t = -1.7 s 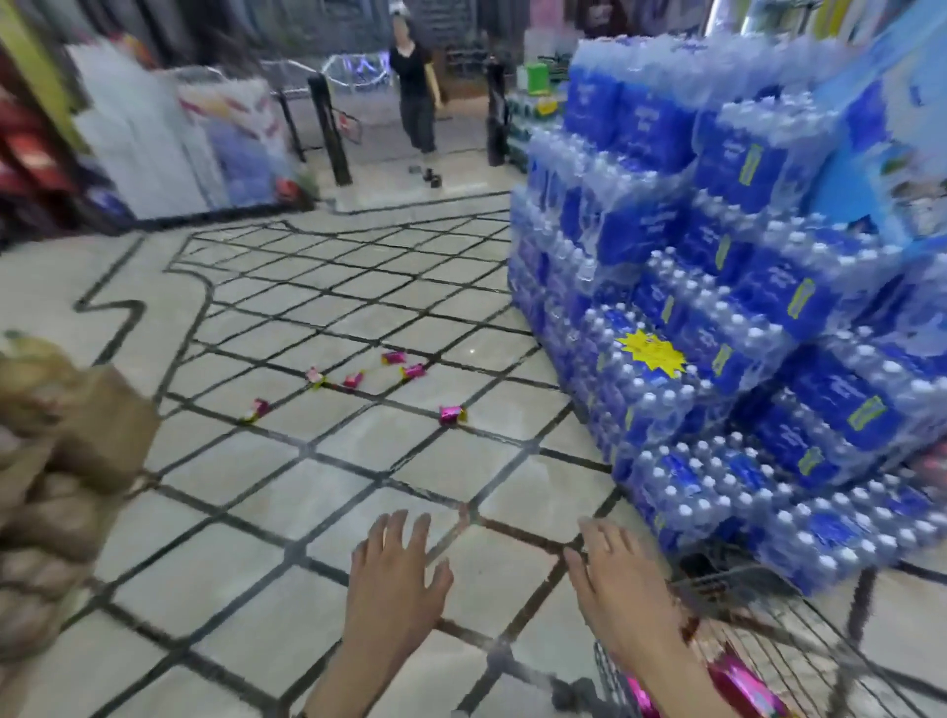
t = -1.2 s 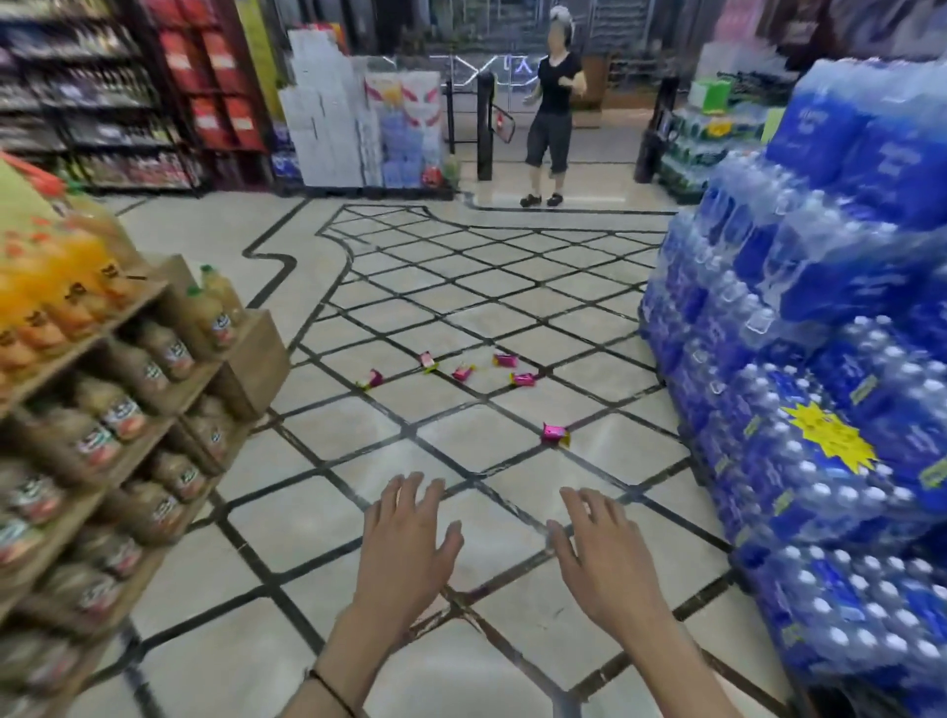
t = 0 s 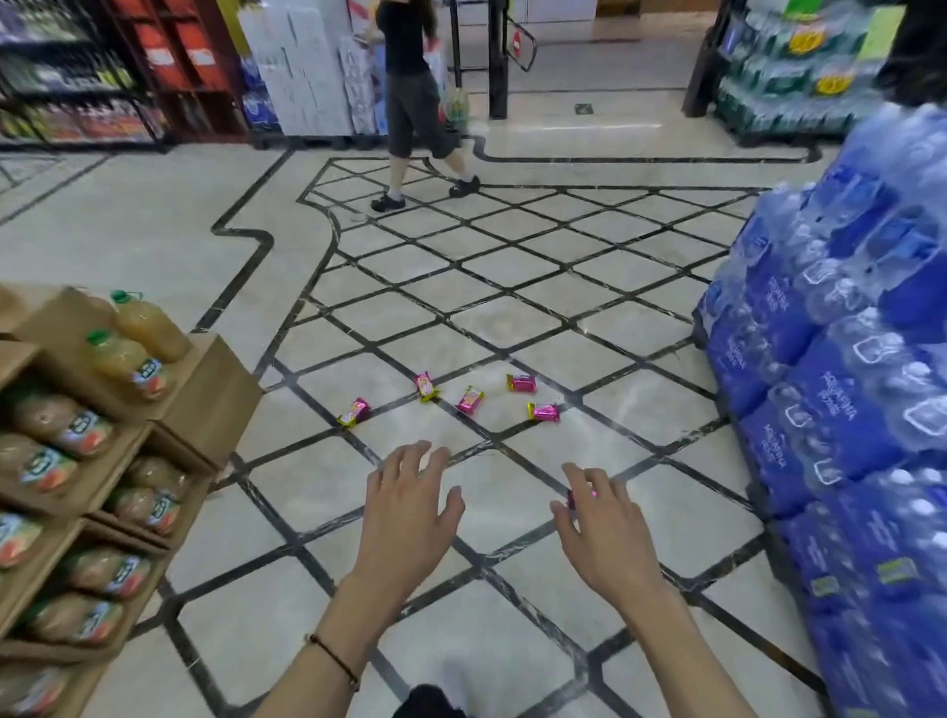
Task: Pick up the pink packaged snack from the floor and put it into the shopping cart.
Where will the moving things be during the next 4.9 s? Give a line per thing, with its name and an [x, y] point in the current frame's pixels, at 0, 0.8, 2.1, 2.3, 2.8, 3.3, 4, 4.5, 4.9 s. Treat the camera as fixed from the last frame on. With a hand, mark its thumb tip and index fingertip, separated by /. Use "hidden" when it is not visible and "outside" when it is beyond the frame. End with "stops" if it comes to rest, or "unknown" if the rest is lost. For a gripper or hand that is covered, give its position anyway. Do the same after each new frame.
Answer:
pink and gold snack packet: [471, 400] [471, 400] [471, 400] [471, 400] [471, 399] [473, 377] [495, 264] [498, 202] [487, 183]
pink and gold snack packet: [543, 412] [543, 412] [543, 412] [543, 412] [541, 412] [531, 394] [541, 278] [553, 212] [563, 186]
left hand: [452, 489]/[447, 459] [456, 286]/[449, 280] [485, 384]/[485, 375] [483, 397]/[482, 385] [475, 404]/[479, 391] [479, 380]/[482, 368] [500, 269]/[503, 256] [502, 208]/[504, 191] [496, 189]/[495, 172]
right hand: [557, 504]/[567, 472] [531, 305]/[539, 296] [532, 395]/[532, 385] [533, 416]/[529, 396] [540, 423]/[532, 403] [528, 400]/[530, 382] [536, 283]/[546, 264] [545, 212]/[560, 199] [555, 186]/[569, 171]

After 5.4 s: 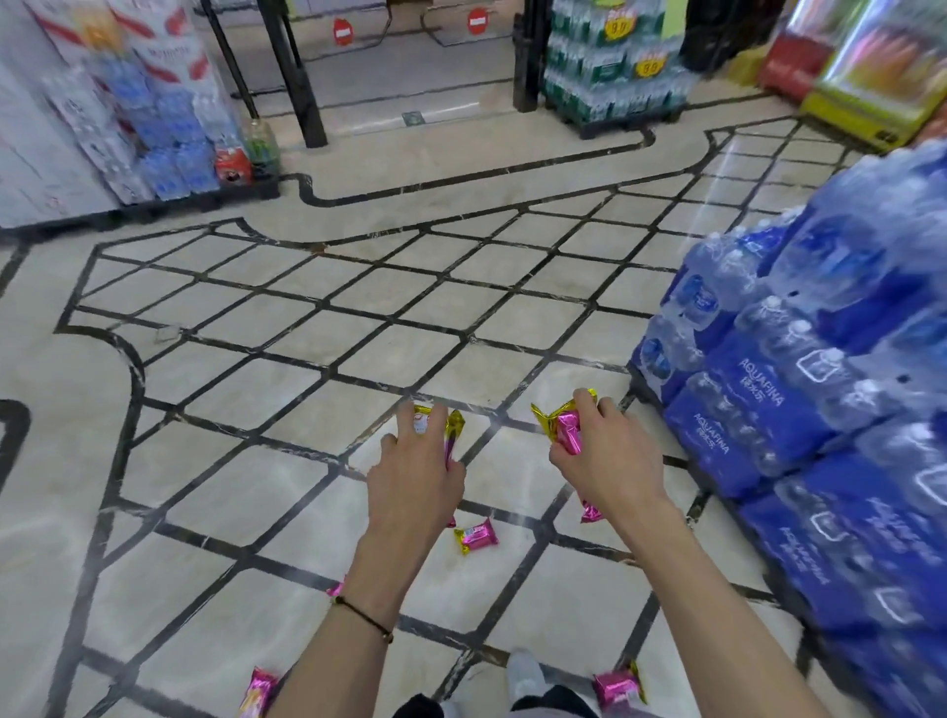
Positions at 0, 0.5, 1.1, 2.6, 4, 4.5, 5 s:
pink and gold snack packet: [432, 441] [612, 590] hidden hidden hidden hidden hidden
pink and gold snack packet: [571, 435] outside hidden hidden hidden hidden hidden
left hand: [449, 460]/[442, 412] [615, 624]/[648, 570] unknown
right hand: [552, 441]/[575, 396] outside unknown

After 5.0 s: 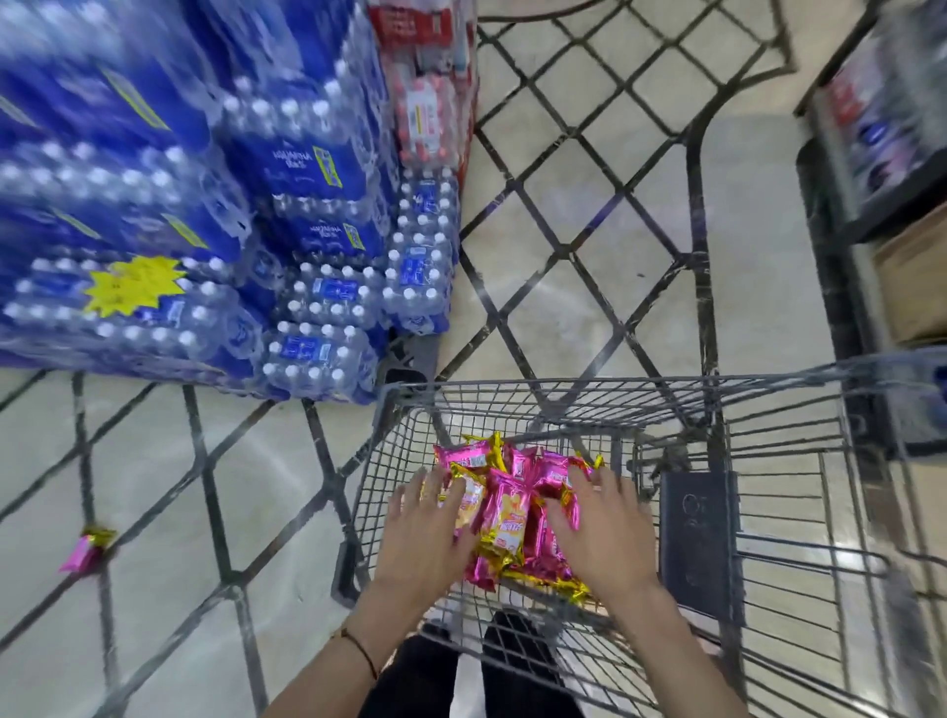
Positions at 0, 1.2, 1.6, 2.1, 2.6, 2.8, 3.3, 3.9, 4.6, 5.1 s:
left hand: [472, 521]/[461, 477] outside outside outside outside outside outside outside outside outside
right hand: [555, 496]/[574, 465] outside outside outside outside outside outside outside outside outside

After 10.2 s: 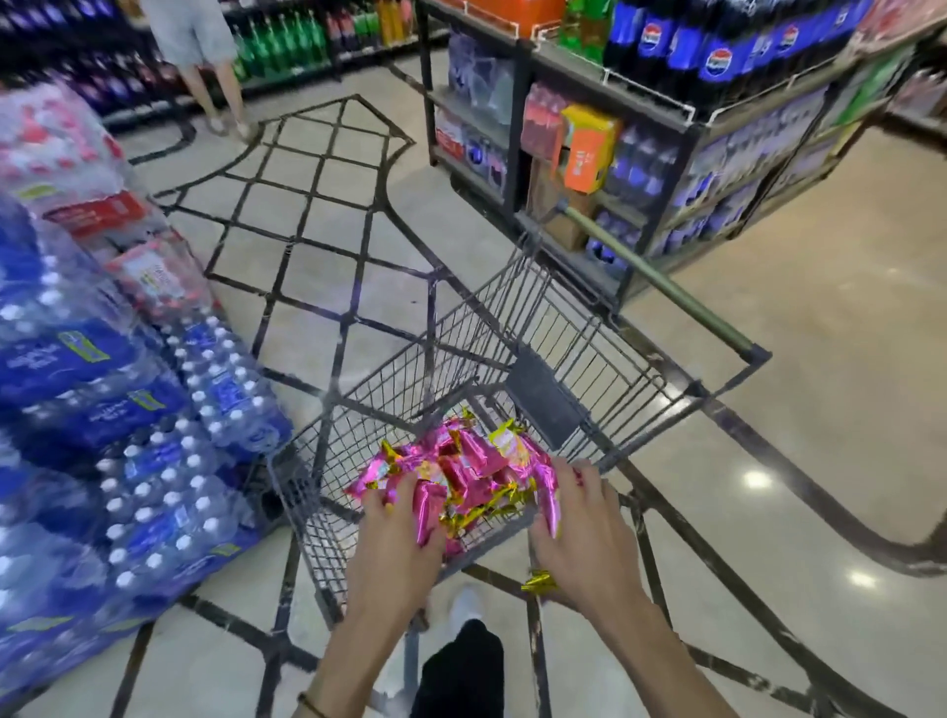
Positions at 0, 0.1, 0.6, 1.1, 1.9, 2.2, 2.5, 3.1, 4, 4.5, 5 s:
pink and gold snack packet: [416, 503] [424, 468] [426, 421] [449, 452] [453, 460] [453, 460] hidden hidden hidden hidden hidden
pink and gold snack packet: [558, 506] [555, 486] [529, 438] [518, 457] [521, 475] [521, 475] hidden hidden hidden hidden hidden
left hand: [439, 517]/[415, 467] [449, 483]/[427, 434] [448, 428]/[421, 394] [466, 445]/[434, 428] [446, 427]/[415, 425] [414, 451]/[378, 453] [367, 602]/[316, 615] outside unknown
right hand: [538, 514]/[552, 460] [533, 483]/[547, 433] [509, 421]/[510, 385] [502, 436]/[495, 407] [502, 389]/[494, 375] [463, 383]/[453, 367] [412, 479]/[394, 459] outside outside unknown

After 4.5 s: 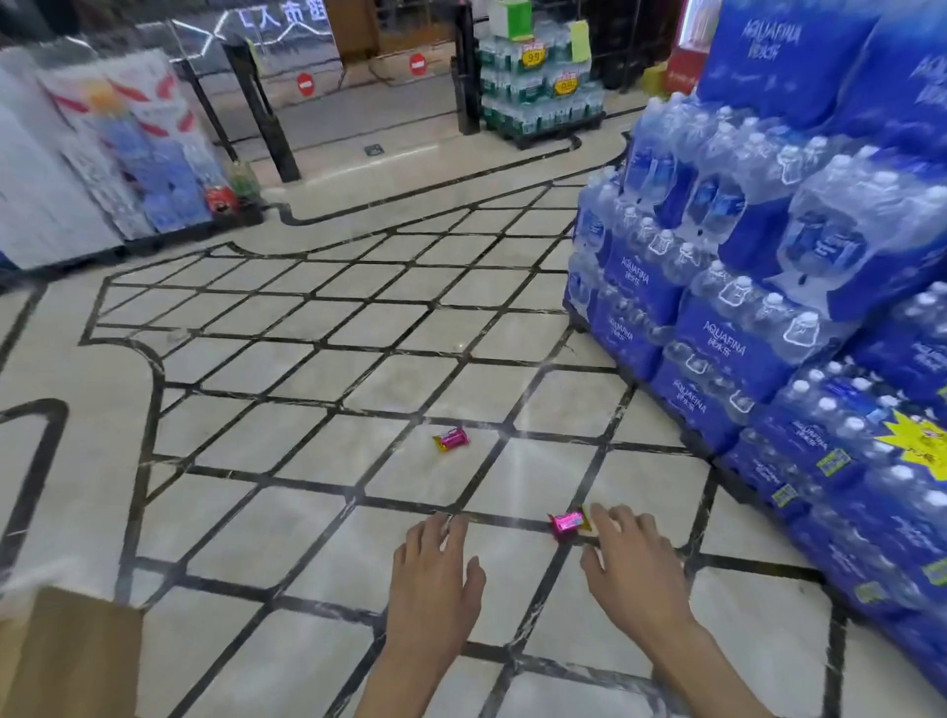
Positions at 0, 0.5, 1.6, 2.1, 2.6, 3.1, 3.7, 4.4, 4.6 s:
pink and gold snack packet: [451, 438] [451, 438] [451, 438] [451, 438] [456, 438] [466, 446] [475, 393] [470, 281] [478, 256]
pink and gold snack packet: [570, 523] [570, 523] [570, 523] [570, 523] [571, 518] [546, 509] [534, 444] [543, 330] [550, 304]
left hand: [473, 573]/[466, 530] [441, 408]/[442, 383] [454, 376]/[464, 371] [461, 439]/[468, 429] [465, 446]/[467, 431] [473, 450]/[474, 439] [483, 395]/[484, 384] [479, 282]/[482, 275] [488, 258]/[491, 251]
right hand: [588, 550]/[590, 517] [538, 428]/[550, 410] [522, 425]/[536, 420] [541, 497]/[556, 493] [557, 510]/[575, 499] [536, 501]/[549, 490] [522, 435]/[543, 423] [522, 324]/[554, 301] [529, 298]/[559, 276]

